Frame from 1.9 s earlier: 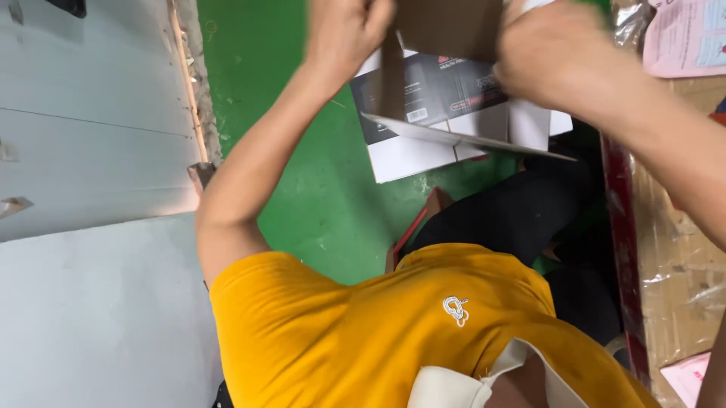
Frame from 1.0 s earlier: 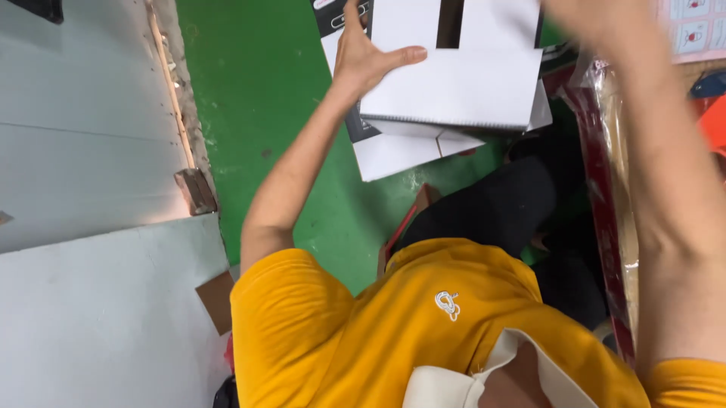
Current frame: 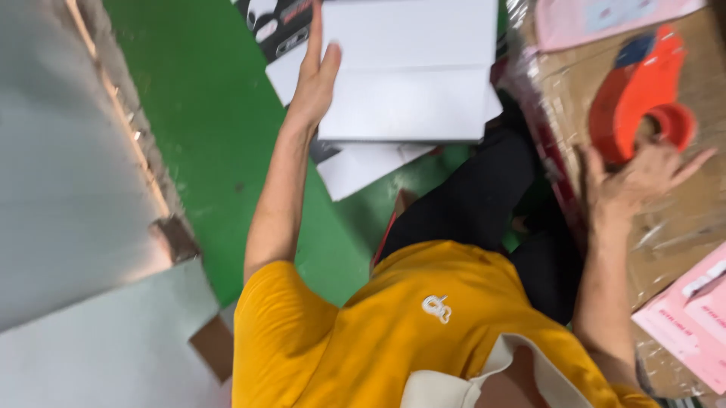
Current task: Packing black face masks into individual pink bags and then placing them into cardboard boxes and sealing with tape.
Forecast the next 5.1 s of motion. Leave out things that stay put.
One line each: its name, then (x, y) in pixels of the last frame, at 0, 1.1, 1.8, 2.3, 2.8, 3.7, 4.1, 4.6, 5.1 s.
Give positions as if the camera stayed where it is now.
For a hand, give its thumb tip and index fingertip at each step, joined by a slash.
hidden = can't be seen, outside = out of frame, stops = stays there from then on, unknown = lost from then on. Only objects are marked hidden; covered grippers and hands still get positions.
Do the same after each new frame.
black and white cardboard box: (406, 70) (449, 134) (450, 132) (406, 105) (398, 72) (325, 47) (318, 44) (313, 36) (310, 55)
orange tape dispenser: (638, 96) (407, 96) (405, 95) (382, 77) (600, 73) (550, 61) (441, 36) (431, 61) (431, 61)
left hand: (335, 52)/(316, 12) (331, 81)/(366, 82) (371, 114)/(368, 102) (338, 115)/(328, 91) (331, 92)/(321, 43) (319, 125)/(299, 50) (315, 126)/(293, 51) (312, 133)/(289, 49) (329, 131)/(306, 115)
right hand: (591, 154)/(637, 143) (442, 81)/(442, 76) (436, 80)/(427, 64) (419, 63)/(431, 58) (557, 61)/(557, 64) (532, 100)/(565, 78) (428, 84)/(440, 59) (389, 41)/outside (380, 72)/(389, 49)

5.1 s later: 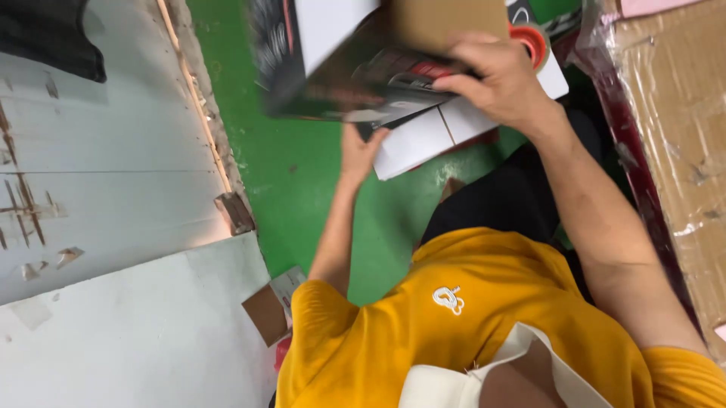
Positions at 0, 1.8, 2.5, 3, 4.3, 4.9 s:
black and white cardboard box: (374, 57) (371, 71) stops
left hand: (387, 132)/(365, 115) outside outside outside outside (715, 296)/outside
right hand: (448, 79)/(459, 54) outside outside outside outside outside

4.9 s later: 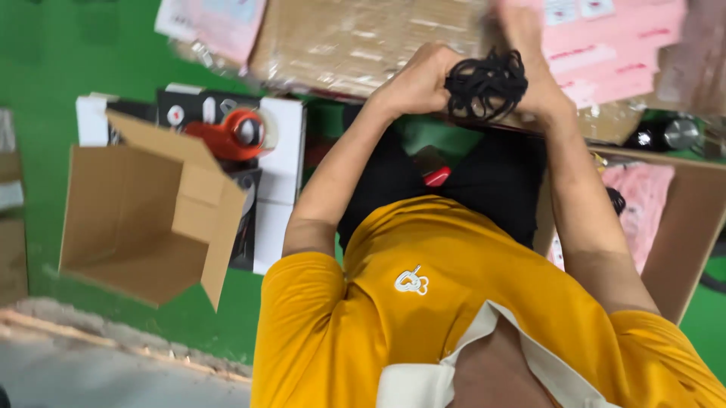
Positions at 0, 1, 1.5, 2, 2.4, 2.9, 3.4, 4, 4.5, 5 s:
stack of black face masks: (485, 86) outside outside (690, 79) (724, 70) (591, 119) hidden hidden hidden hidden
pink mask bag: (613, 25) (613, 25) (627, 14) (643, 28) (696, 40) (604, 110) (561, 87) (444, 66) (302, 0) (295, 1)
left hand: (459, 89)/(477, 75) (602, 72)/(594, 65) (608, 75)/(602, 73) (617, 31)/outside (637, 46)/(658, 23) (582, 102)/(598, 39) (559, 102)/(573, 60) (453, 9)/(463, 3) (356, 33)/outside (409, 3)/outside
right hand: (478, 77)/(504, 3) (710, 134)/outside (676, 125)/(725, 104) (655, 88)/outside (685, 78)/outside (602, 123)/(600, 89) (580, 117)/(566, 98) (503, 50)/(515, 39) outside unknown

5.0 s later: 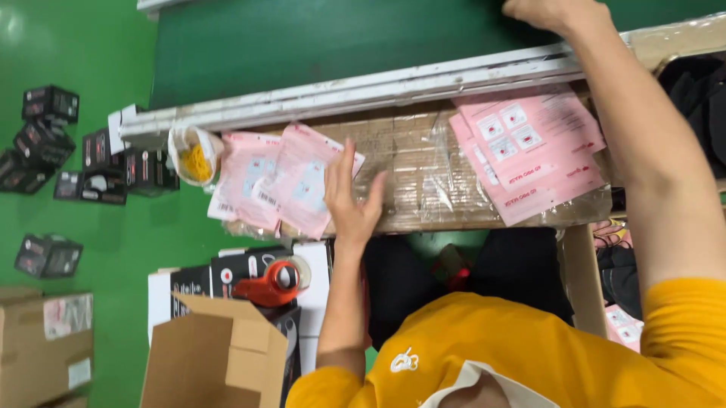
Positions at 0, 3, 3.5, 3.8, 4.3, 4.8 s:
stack of black face masks: hidden (419, 192) (545, 185) (488, 169) (470, 155) (436, 172)
left hand: (384, 177)/(342, 144) (401, 209)/(391, 184) (505, 206)/(505, 172) (479, 195)/(467, 181) (359, 222)/(358, 197) (357, 211)/(399, 181)

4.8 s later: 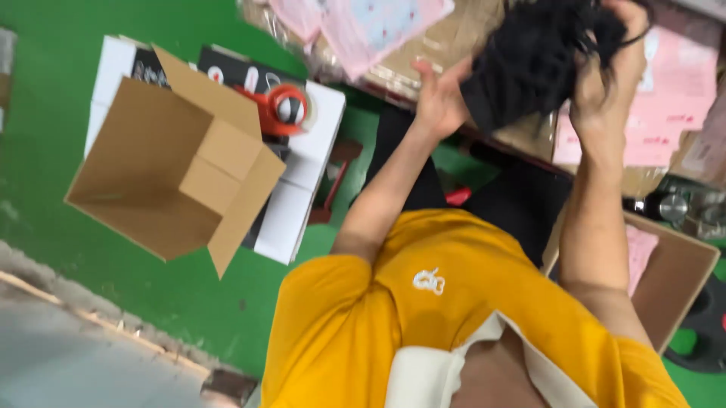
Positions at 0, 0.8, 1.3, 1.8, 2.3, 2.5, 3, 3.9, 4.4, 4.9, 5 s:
stack of black face masks: (535, 62) (513, 87) (554, 106) outside outside outside (689, 108) hidden hidden hidden hidden
pink mask bag: (675, 62) (675, 62) (675, 62) (650, 82) (694, 90) (681, 102) (652, 115) (559, 80) (431, 18) (411, 11) (411, 11)
left hand: (418, 67)/(481, 54) (503, 109)/(508, 32) (556, 112)/(613, 52) (655, 113)/(651, 108) (682, 75)/(704, 58) (687, 102)/outside (671, 128)/(722, 65) (576, 41)/(575, 44) (463, 55)/(465, 20) (552, 20)/outside (599, 24)/outside
right hand: (588, 45)/(603, 8) (502, 106)/(531, 57) (530, 118)/(558, 71) outside (724, 136)/outside outside (673, 155)/(688, 115) (609, 92)/(623, 104) outside outside outside

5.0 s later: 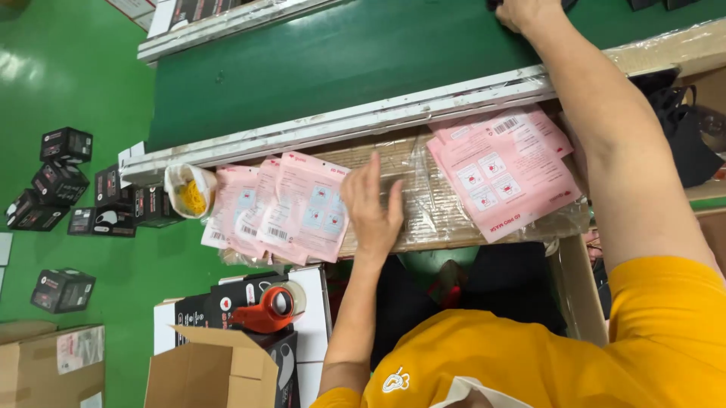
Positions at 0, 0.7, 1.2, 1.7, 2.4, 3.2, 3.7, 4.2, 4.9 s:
stack of black face masks: (499, 6) (404, 205) (393, 194) (429, 193) (393, 206) (428, 231) (640, 197) (586, 168) (510, 172)
pink mask bag: (510, 179) (510, 179) (510, 179) (510, 179) (510, 179) (510, 179) (504, 182) (501, 176) (485, 197)
left hand: (396, 181)/(370, 155) (410, 227)/(360, 172) (389, 206)/(348, 178) (341, 233)/(328, 207) (325, 233)/(373, 195) (425, 232)/(424, 198) (530, 214)/(524, 200) (512, 160)/(512, 150) (492, 198)/(486, 160)
right hand: (488, 7)/(508, 9) (427, 223)/(408, 158) (416, 202)/(417, 180) (464, 169)/(454, 157) (406, 180)/(403, 173) (420, 217)/(416, 165) (628, 209)/(650, 183) (563, 189)/(584, 183) (516, 209)/(514, 181)

